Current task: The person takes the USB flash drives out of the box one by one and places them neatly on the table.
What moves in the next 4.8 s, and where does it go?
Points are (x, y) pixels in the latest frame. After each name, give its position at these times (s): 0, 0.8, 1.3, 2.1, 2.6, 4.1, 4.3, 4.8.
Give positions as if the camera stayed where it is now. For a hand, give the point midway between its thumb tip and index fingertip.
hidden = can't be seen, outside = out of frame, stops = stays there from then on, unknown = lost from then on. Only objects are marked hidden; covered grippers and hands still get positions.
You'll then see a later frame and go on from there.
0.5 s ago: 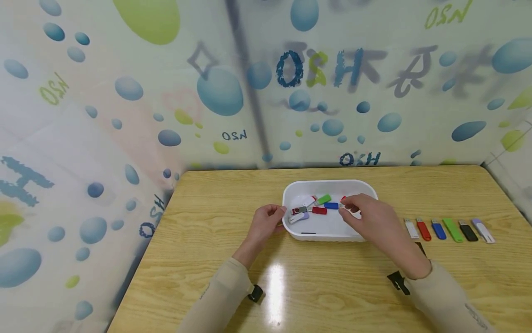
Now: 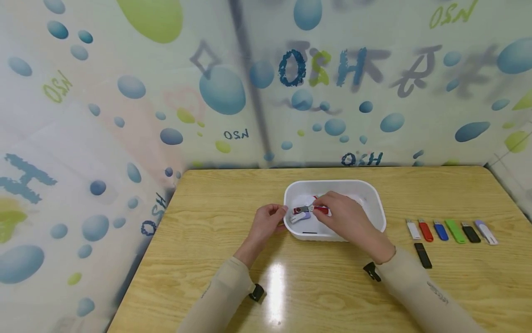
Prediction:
white and lavender USB flash drive: (301, 217) (296, 219) (296, 218) (298, 222) (299, 222) (305, 216) (310, 216) (325, 214)
right hand: (310, 211) (291, 217) (291, 218) (294, 221) (296, 221) (302, 219) (306, 218) (321, 216)

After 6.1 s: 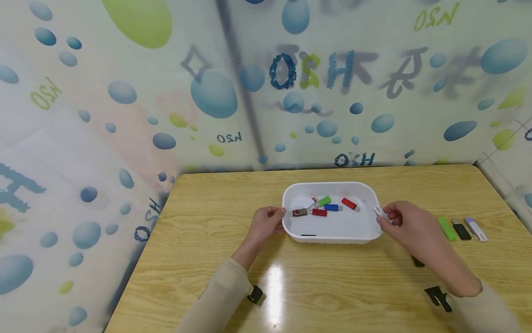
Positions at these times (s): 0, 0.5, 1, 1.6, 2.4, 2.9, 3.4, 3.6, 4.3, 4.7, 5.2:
white and lavender USB flash drive: (382, 215) (411, 221) (427, 228) (431, 241) (428, 249) (428, 249) (428, 250) (428, 249) (430, 257) stops
right hand: (378, 219) (407, 226) (426, 234) (429, 247) (425, 258) (425, 257) (426, 257) (425, 258) (427, 237) (394, 213) (351, 207)

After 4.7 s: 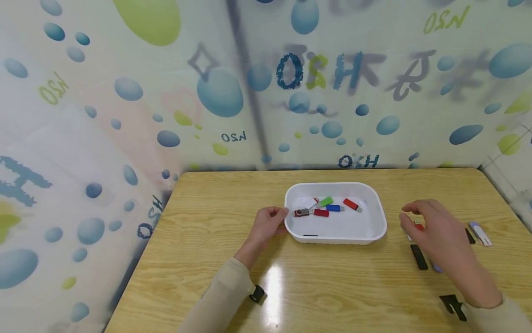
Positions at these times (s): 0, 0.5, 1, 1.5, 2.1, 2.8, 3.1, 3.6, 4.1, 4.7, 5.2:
dark red USB flash drive: (321, 213) (321, 213) (321, 213) (321, 213) (316, 212) (316, 211) (316, 211) (319, 210) (324, 208) (332, 208) (339, 208)
right hand: (398, 216) (355, 208) (324, 205) (311, 207) (308, 211) (309, 212) (311, 214) (312, 211) (317, 210) (324, 211) (330, 211)

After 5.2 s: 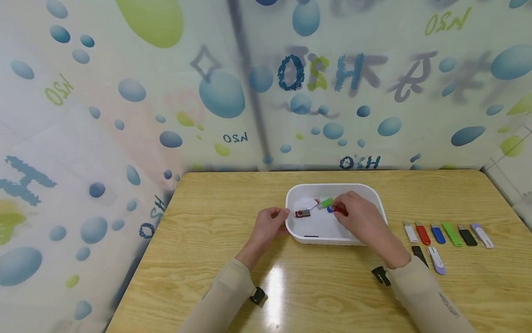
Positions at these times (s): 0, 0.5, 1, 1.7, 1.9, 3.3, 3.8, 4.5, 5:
dark red USB flash drive: (340, 209) (356, 208) (380, 211) (420, 219) (429, 223) (452, 252) (453, 256) (455, 262) (455, 262)
right hand: (331, 212) (347, 211) (368, 213) (408, 219) (416, 223) (445, 256) unknown

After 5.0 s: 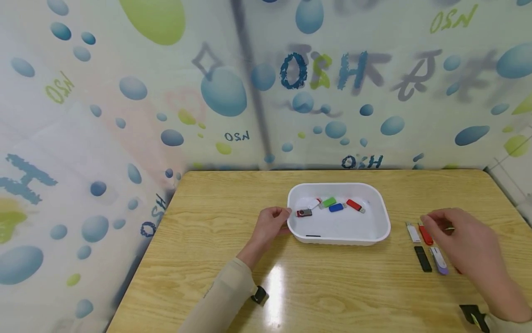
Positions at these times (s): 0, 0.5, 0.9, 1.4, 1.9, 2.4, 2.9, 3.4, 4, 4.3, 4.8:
black USB flash drive: (313, 236) (313, 236) (313, 236) (313, 236) (310, 234) (309, 230) (315, 227) (323, 227) (326, 228) (327, 228) (327, 220)
right hand: (420, 220) (376, 208) (334, 214) (310, 229) (307, 235) (307, 233) (310, 230) (317, 228) (322, 221) (325, 224) (325, 226)

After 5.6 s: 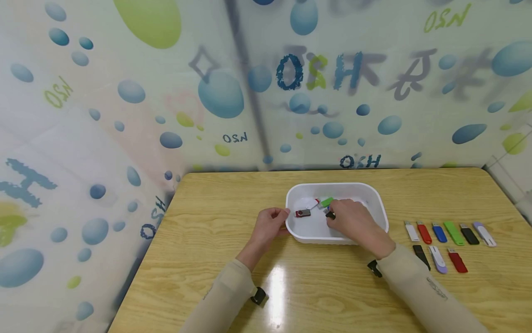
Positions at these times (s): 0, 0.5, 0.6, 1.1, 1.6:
black USB flash drive: (331, 215) (347, 212) (353, 211) (392, 212) (420, 219)
right hand: (329, 221) (341, 217) (347, 217) (385, 217) (412, 222)

